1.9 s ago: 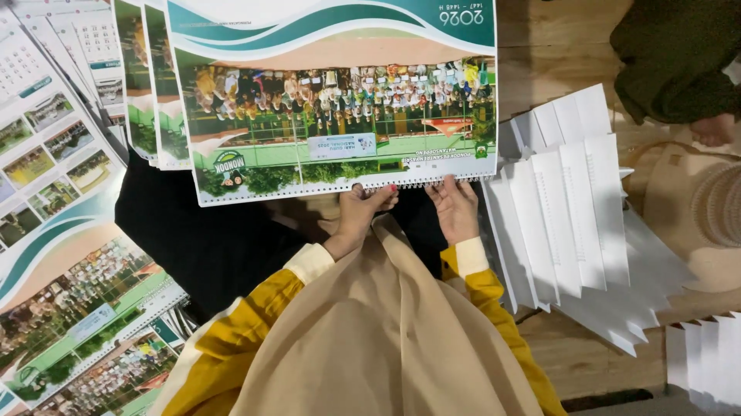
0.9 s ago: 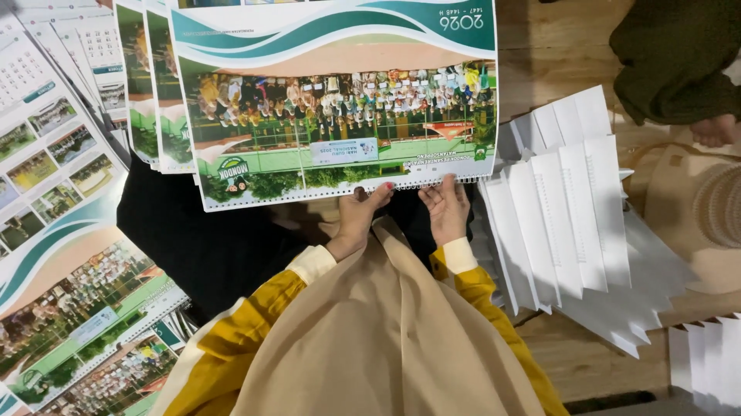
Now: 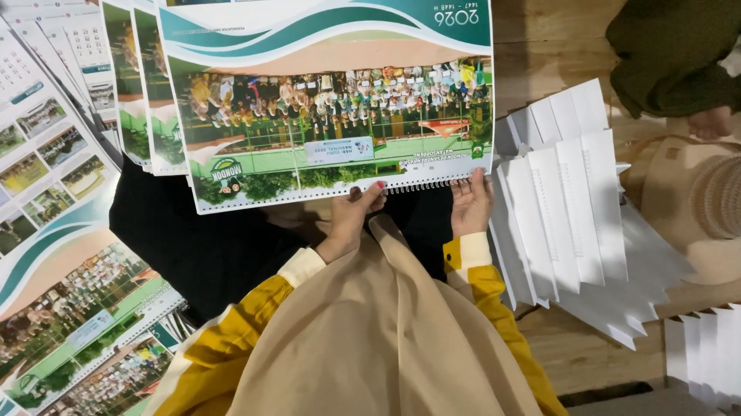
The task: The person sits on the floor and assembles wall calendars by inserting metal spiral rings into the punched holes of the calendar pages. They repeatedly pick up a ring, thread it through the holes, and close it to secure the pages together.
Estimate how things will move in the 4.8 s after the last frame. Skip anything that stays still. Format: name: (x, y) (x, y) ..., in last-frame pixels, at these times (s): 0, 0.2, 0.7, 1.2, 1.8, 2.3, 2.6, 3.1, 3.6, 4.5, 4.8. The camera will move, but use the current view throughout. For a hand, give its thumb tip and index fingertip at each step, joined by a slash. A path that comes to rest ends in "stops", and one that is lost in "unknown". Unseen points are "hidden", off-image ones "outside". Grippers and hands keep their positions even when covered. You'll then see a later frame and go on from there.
metal spiral binding strip: (572, 211) (572, 211) (551, 216) (546, 217) (377, 213) (305, 215) (289, 211) (292, 208) stops
left hand: (381, 182)/(370, 197) (392, 178)/(384, 192) (361, 208)/(363, 204) (379, 229)/(385, 222) (355, 217)/(354, 211) (287, 220)/(287, 216) (272, 212)/(273, 214) (275, 207)/(277, 211) stops
right hand: (484, 169)/(477, 170) (469, 168)/(467, 172) (516, 214)/(540, 214) (551, 204)/(543, 202) (409, 200)/(397, 200) (343, 204)/(338, 196) (335, 196)/(333, 198) (334, 192)/(339, 201) (335, 192)/(345, 204) (337, 191)/(341, 204) (340, 189)/(347, 203)

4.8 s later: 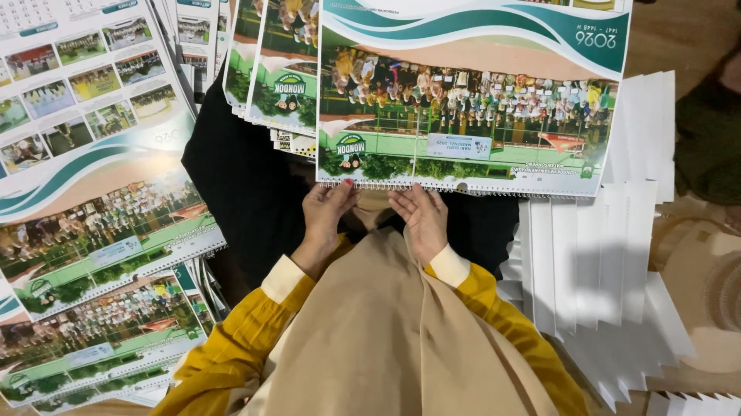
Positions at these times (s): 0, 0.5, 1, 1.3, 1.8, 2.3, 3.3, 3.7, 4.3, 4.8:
green 2026 wall calendar: (469, 95) (469, 98) (468, 97) (470, 100) (469, 99) (471, 96) (473, 95) (460, 99) (426, 82) (258, 56)
metal spiral binding strip: (529, 194) (531, 199) (528, 200) (530, 202) (532, 202) (530, 199) (536, 200) (521, 205) (473, 214) (340, 200)
metal spiral binding strip: (386, 187) (388, 192) (386, 191) (388, 193) (389, 193) (388, 193) (392, 195) (375, 196) (314, 179) (126, 168)
left hand: (349, 183)/(344, 183) (357, 182)/(348, 182) (339, 185)/(335, 184) (335, 182)/(334, 186) (346, 187)/(338, 191) (356, 189)/(347, 181) (346, 188)/(345, 189) (346, 181)/(346, 195) (392, 176)/(359, 190) (213, 160)/(186, 147)
right hand: (417, 182)/(419, 197) (427, 188)/(433, 195) (427, 189)/(427, 191) (428, 191)/(430, 194) (426, 193)/(428, 194) (435, 188)/(433, 193) (421, 189)/(429, 203) (427, 193)/(427, 201) (534, 214)/(533, 209) (437, 203)/(423, 184)

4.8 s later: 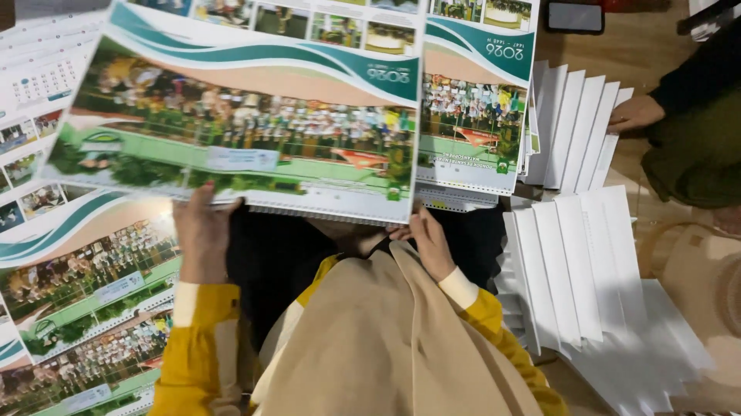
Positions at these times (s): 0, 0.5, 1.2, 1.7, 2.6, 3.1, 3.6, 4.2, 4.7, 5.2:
green 2026 wall calendar: (249, 98) (88, 188) (83, 243) (114, 242) stops
green 2026 wall calendar: (469, 98) (469, 98) (469, 98) (399, 84) stops
metal spiral binding strip: (326, 218) (170, 237) (188, 271) (198, 276) stops
metal spiral binding strip: (133, 194) (81, 299) (127, 373) (150, 339) stops
left hand: (209, 187)/(187, 179) (59, 316)/(57, 316) (106, 283)/(80, 326) (422, 192)/(437, 143) (438, 182)/(451, 163) (437, 182)/(458, 155) (442, 186)/(452, 163) (442, 143)/(474, 138) (451, 186)/(464, 168) (449, 154)/(460, 151)
right hand: (414, 214)/(402, 200) (484, 196)/(476, 198) (490, 193)/(493, 203) (507, 186)/(549, 194) (487, 196)/(497, 195) (487, 193)/(496, 191) (497, 188)/(501, 189) (491, 197)/(503, 188) stops

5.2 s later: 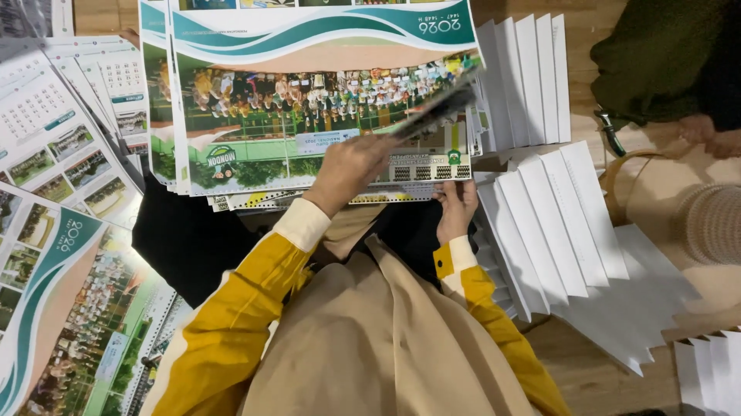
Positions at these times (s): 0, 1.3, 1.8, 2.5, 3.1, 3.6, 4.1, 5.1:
green 2026 wall calendar: (324, 89) (303, 74) (325, 139) (315, 126) (321, 91) (309, 80) (333, 101) (376, 48)
left hand: (385, 153)/(396, 148) (385, 108)/(400, 94) (342, 213)/(319, 170) (366, 255)/(379, 179) (389, 196)/(387, 169) (359, 106)/(394, 78) (290, 178)/(242, 138) (205, 144)/(196, 139)
right hand: (446, 178)/(458, 166) (488, 173)/(451, 168) (456, 205)/(459, 174) (460, 140)/(455, 122) (472, 180)/(469, 178) (496, 168)/(476, 163) (473, 159)/(471, 145) (537, 104)/(547, 106)

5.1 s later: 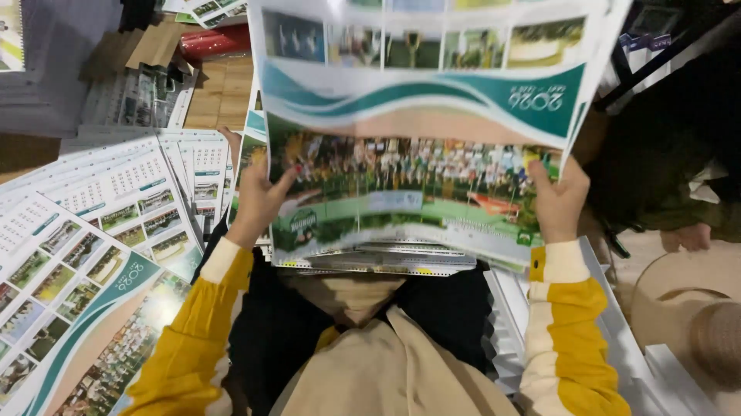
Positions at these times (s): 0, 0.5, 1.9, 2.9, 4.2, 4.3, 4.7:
green 2026 wall calendar: (423, 116) (412, 90) (376, 187) (375, 195) stops
metal spiral binding strip: hidden hidden hidden (562, 275) (573, 278) (558, 284) (452, 274)
left hand: (297, 170)/(291, 167) (275, 86)/(250, 68) (288, 185)/(257, 171) (281, 268)/(261, 244) (392, 294)/(392, 282) (416, 297)/(421, 287) (428, 282)/(427, 277)
right hand: (532, 158)/(538, 160) (545, 132)/(563, 121) (477, 225)/(486, 211) (478, 263)/(492, 235) (574, 286)/(571, 282) (569, 281)/(553, 279) (463, 278)/(451, 273)

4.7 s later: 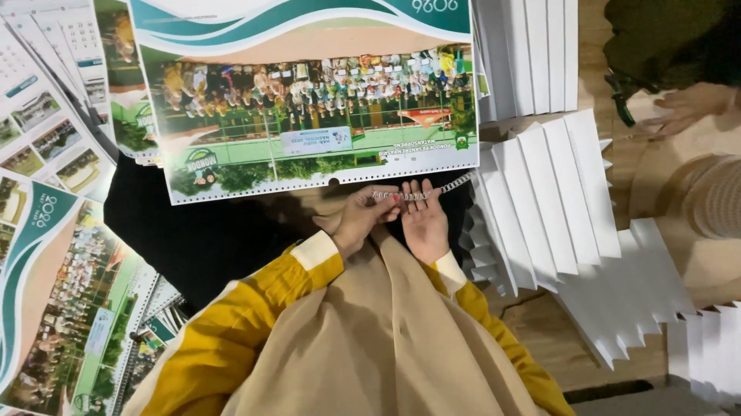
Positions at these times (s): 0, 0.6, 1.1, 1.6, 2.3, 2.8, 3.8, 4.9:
green 2026 wall calendar: (313, 92) (313, 92) (310, 77) (312, 78) (313, 83) (314, 86) stops
metal spiral binding strip: (423, 193) (425, 177) (418, 177) (419, 177) (418, 176) (421, 178) (417, 177) (415, 180)
left hand: (395, 199)/(395, 190) (376, 185)/(376, 187) (371, 184)/(368, 189) (372, 181)/(368, 186) (371, 177)/(360, 187) (373, 177)/(370, 188) (368, 180)/(364, 188) (362, 177)/(362, 189)
right hand: (439, 189)/(425, 182) (440, 175)/(433, 175) (427, 172)/(427, 182) (429, 174)/(429, 181) (426, 172)/(427, 182) (430, 173)/(435, 180) (456, 170)/(448, 173) (441, 170)/(437, 178)

